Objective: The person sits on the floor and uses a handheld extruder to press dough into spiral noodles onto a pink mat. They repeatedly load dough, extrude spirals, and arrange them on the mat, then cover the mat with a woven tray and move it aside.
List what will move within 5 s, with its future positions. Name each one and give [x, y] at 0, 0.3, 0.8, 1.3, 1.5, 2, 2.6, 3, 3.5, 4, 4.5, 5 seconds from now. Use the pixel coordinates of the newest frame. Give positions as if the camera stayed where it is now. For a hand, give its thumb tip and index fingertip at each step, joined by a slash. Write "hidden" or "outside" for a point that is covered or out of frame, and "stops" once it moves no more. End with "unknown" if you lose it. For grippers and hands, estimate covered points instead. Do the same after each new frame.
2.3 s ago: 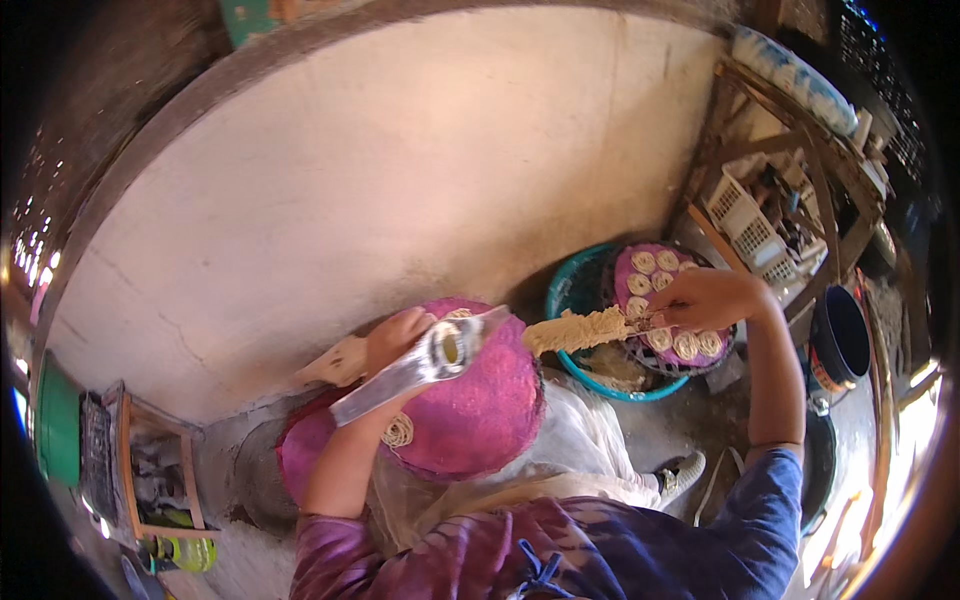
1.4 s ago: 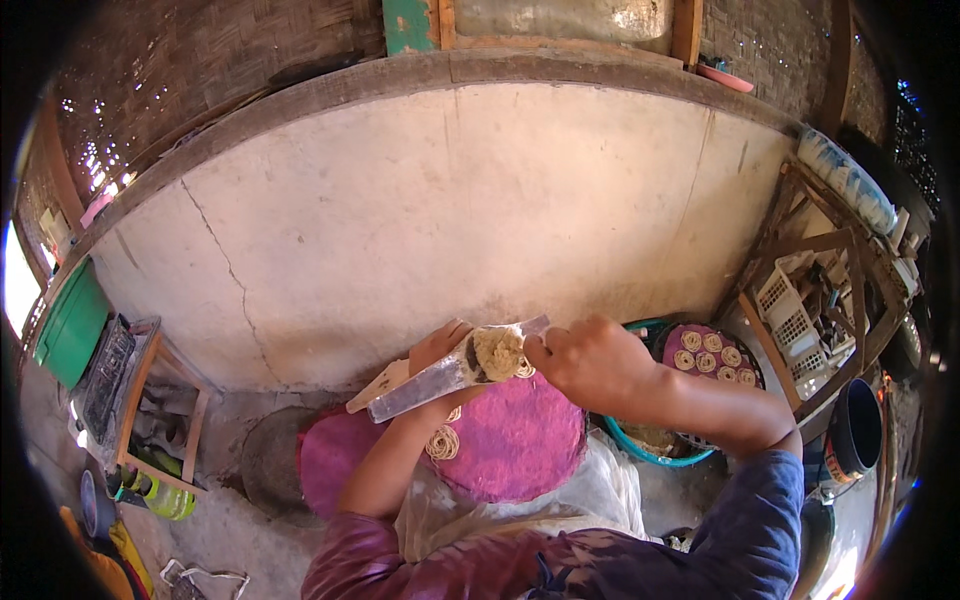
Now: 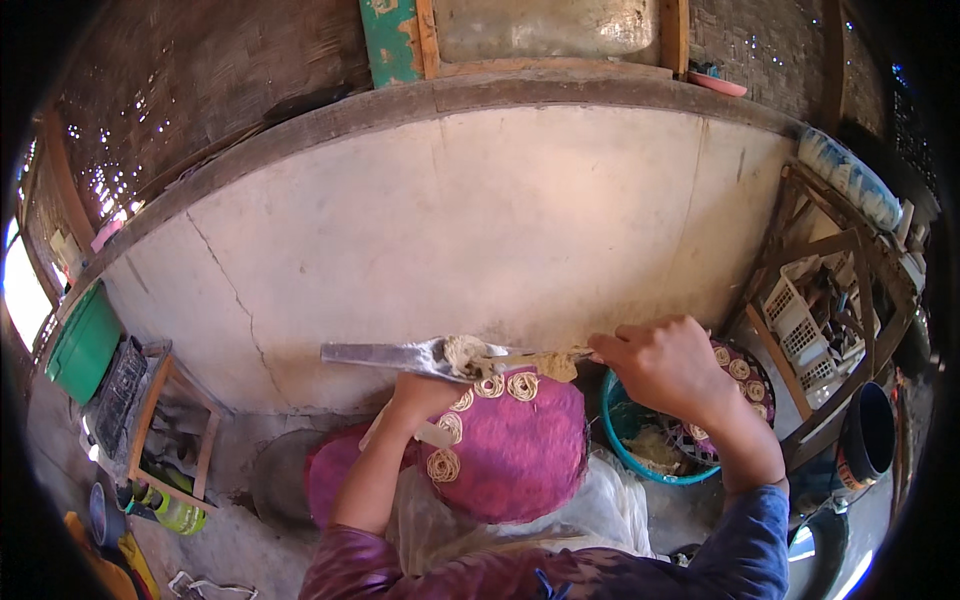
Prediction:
metal extruder body with brass barrel: [450, 360] [489, 386] [476, 333] [507, 319] [450, 312] [449, 364] [487, 479] [480, 487] [473, 469] [461, 471] [470, 472] [462, 432]
wooden T-shaped plunger: [402, 427] [374, 414] [390, 400] [420, 361] [451, 385] [541, 447] [504, 442] [584, 437] [491, 430] [473, 442] [482, 448] [470, 407]
narrow dough spatula: [558, 357] [544, 384] [539, 386] [579, 394] [644, 452] [668, 479] stops
left hand: [482, 372]/[472, 353] [491, 390]/[487, 368] [497, 334]/[490, 321] [504, 321]/[493, 310] [474, 314]/[460, 295] [455, 355]/[463, 346] [520, 498]/[533, 467] [417, 434]/[453, 352] [390, 382]/[415, 372] [366, 393]/[386, 390] [379, 396]/[402, 397] [374, 363]/[391, 365]
right hand: [607, 365]/[598, 350] [582, 393]/[573, 379] [564, 409]/[555, 387] [600, 424]/[585, 424] [643, 457]/[643, 453] [580, 407]/[511, 436] [523, 480]/[523, 406] [634, 442]/[546, 522] [534, 441]/[524, 478] [519, 456]/[524, 485] [525, 466]/[532, 491] [508, 419]/[523, 443]

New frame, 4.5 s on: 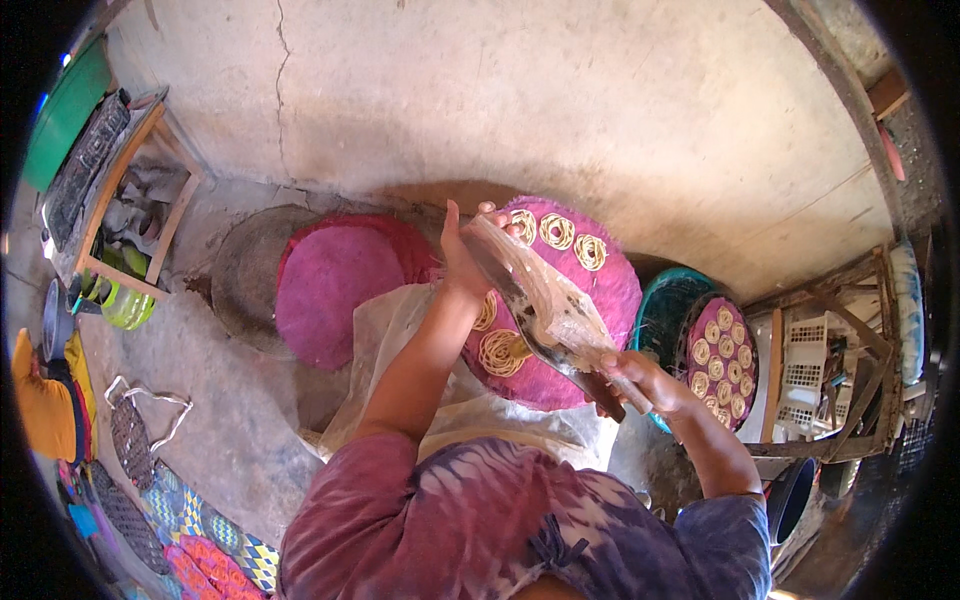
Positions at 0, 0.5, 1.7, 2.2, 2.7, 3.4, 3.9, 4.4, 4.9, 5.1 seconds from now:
metal extruder body with brass barrel: [535, 336] [539, 282] [560, 257] [565, 243] [567, 241] [571, 369] [578, 373] [584, 320] [574, 308] [583, 328]
wooden T-shaped plunger: [562, 312] [561, 256] [579, 234] [582, 221] [587, 228] [591, 346] [596, 353] [600, 299] [593, 289] [595, 307]
left hand: [445, 196]/[482, 209] [455, 152]/[481, 164] [473, 134]/[494, 148] [476, 128]/[495, 142] [499, 123]/[515, 143] [502, 210]/[519, 235] [514, 228]/[521, 256] [514, 184]/[524, 210] [499, 173]/[515, 199] [505, 197]/[518, 223]
right hand: [608, 356]/[586, 382] [604, 291]/[589, 320] [622, 254]/[597, 276] [624, 242]/[626, 296] [623, 259]/[610, 284] [641, 369]/[626, 414] [635, 382]/[624, 418] [637, 321]/[629, 363] [629, 319]/[627, 353] [634, 332]/[633, 362]

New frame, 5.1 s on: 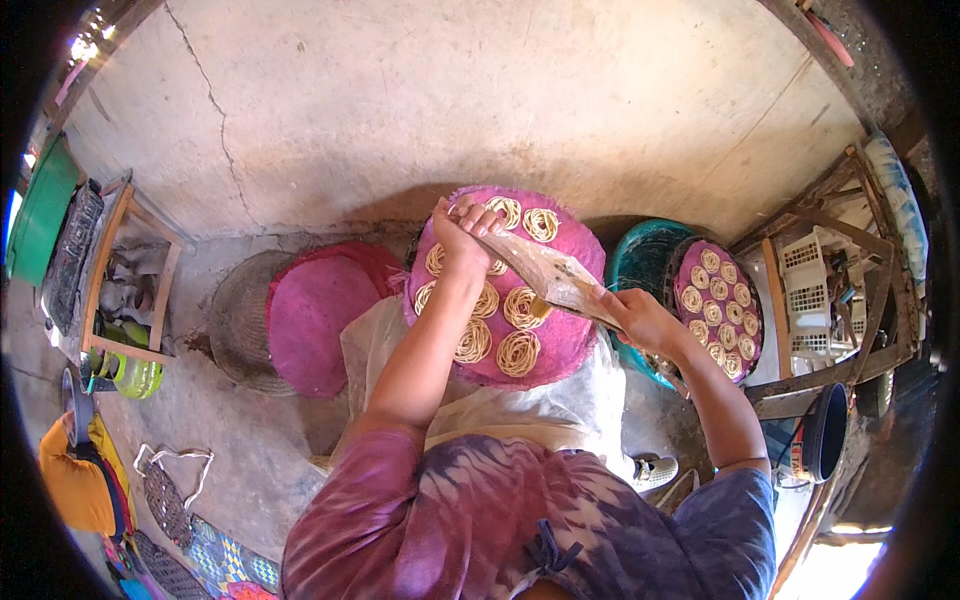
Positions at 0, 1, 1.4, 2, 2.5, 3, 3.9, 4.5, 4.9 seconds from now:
metal extruder body with brass barrel: [543, 300] [560, 339] [567, 263] [460, 139] [368, 267] [330, 232] [239, 177] [343, 232] [357, 160]
wooden T-shaped plunger: [550, 276] [562, 315] [681, 268] [591, 221] [452, 369] [401, 346] [376, 237] [408, 138] [352, 185]
narrow dough spatula: [669, 378] [669, 378] [669, 378] [669, 378] [671, 333] [669, 279] [528, 313] [464, 283] [623, 229]
left hand: [440, 193]/[456, 214] [597, 366]/[612, 345] [573, 292]/[583, 276] [469, 133]/[470, 133] [391, 262]/[396, 266] [338, 226]/[352, 231] [242, 163]/[270, 163] [322, 214]/[304, 204] [396, 153]/[363, 137]
right hand: [595, 291]/[608, 324] [629, 274]/[594, 232] [694, 192]/[688, 149] [627, 283]/[606, 282] [659, 356]/[660, 351] [690, 311]/[686, 297] [555, 325]/[537, 306] [479, 313]/[468, 300] [645, 260]/[632, 253]

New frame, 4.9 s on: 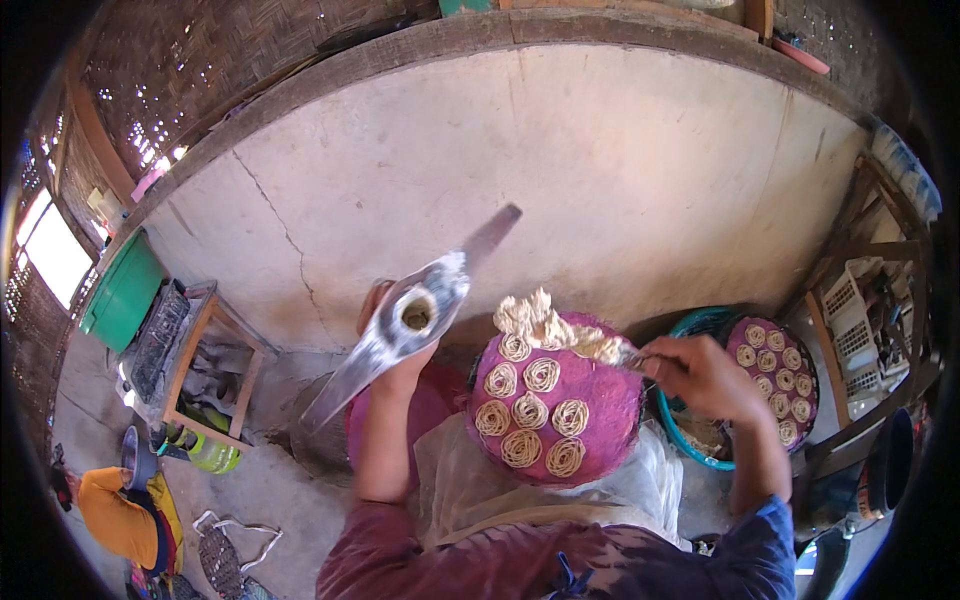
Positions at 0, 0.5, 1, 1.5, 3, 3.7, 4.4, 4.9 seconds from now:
metal extruder body with brass barrel: [414, 315] [494, 333] [478, 292] [489, 287] [576, 430] [589, 355] [584, 358] [597, 362]
wooden T-shaped plunger: [412, 336] [378, 368] [391, 383] [397, 340] [612, 398] [606, 329] [595, 335] [609, 340]
narrow dough spatula: [615, 352] [546, 349] [535, 342] [667, 349] hidden [716, 463] stops
left hand: [443, 307]/[416, 298] [498, 345]/[484, 315] [492, 299]/[479, 282] [491, 287]/[482, 258] [585, 459]/[607, 429] [507, 272]/[530, 272] [490, 272]/[514, 280] [507, 279]/[521, 288]
right hand: [646, 370]/[637, 365] [596, 364]/[585, 346] [576, 375]/[557, 341] [686, 406]/[683, 394] [648, 421]/[625, 405] [639, 324]/[635, 369] [635, 338]/[646, 390] [655, 324]/[613, 357]

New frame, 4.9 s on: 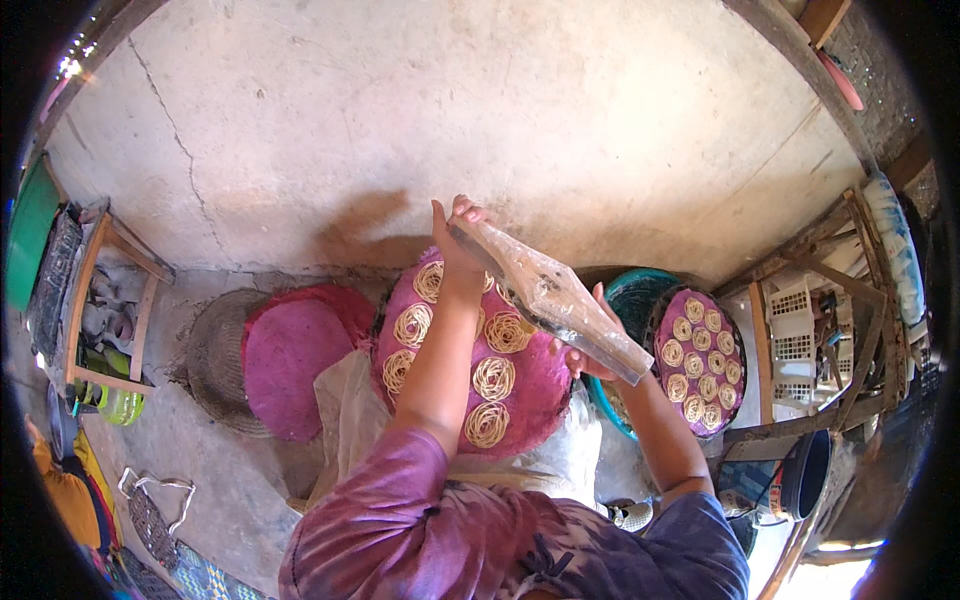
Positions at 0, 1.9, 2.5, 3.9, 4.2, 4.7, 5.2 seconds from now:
metal extruder body with brass barrel: [533, 318] [350, 553] [428, 479] [565, 376] [566, 349] [575, 337] [571, 349]
wooden T-shaped plunger: [550, 294] [393, 573] [484, 478] [588, 354] [589, 324] [592, 311] [589, 328]
left hand: [433, 200]/[449, 214] [292, 529]/[363, 565] [248, 311]/[339, 395] [492, 235]/[514, 253] [490, 212]/[513, 225] [481, 207]/[507, 220] [495, 225]/[507, 239]
right hand: [606, 286]/[553, 315] [444, 485]/[437, 481] [546, 501]/[484, 478] [631, 382]/[611, 411] [632, 351]/[613, 385] [633, 331]/[637, 375] [654, 335]/[613, 374]

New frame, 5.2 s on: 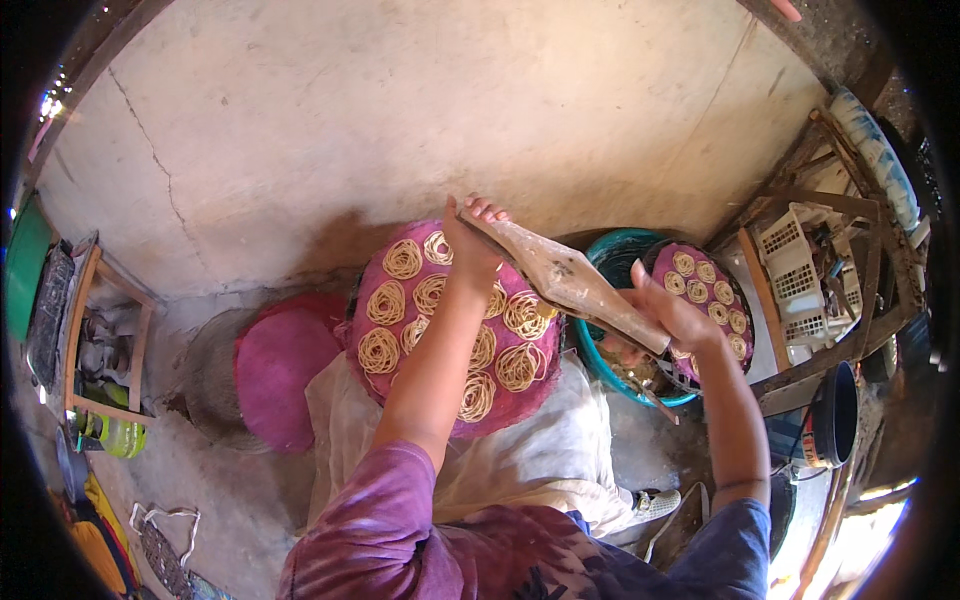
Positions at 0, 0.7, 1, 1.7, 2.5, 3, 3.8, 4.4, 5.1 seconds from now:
metal extruder body with brass barrel: [549, 301] [532, 275] [535, 252] [534, 258] [527, 238] [235, 426] [284, 441] [279, 427] [309, 442]
wooden T-shaped plunger: [564, 276] [544, 245] [546, 225] [545, 232] [534, 212] [255, 416] [298, 448] [296, 445] [322, 473]
left hand: [456, 194]/[467, 202] [412, 165]/[425, 181] [425, 165]/[460, 168] [431, 162]/[449, 173] [399, 159]/[417, 175] [102, 378]/[152, 410] [245, 364]/[270, 395] [275, 370]/[267, 374] [236, 443]/[234, 418]
right hand: [632, 265]/[600, 322] [564, 292]/[559, 294] [587, 229]/[600, 281] [586, 239]/[603, 271] [563, 259]/[542, 266] [561, 349]/[559, 339] [557, 363]/[548, 356] [563, 386]/[541, 376] [552, 378]/[533, 363]

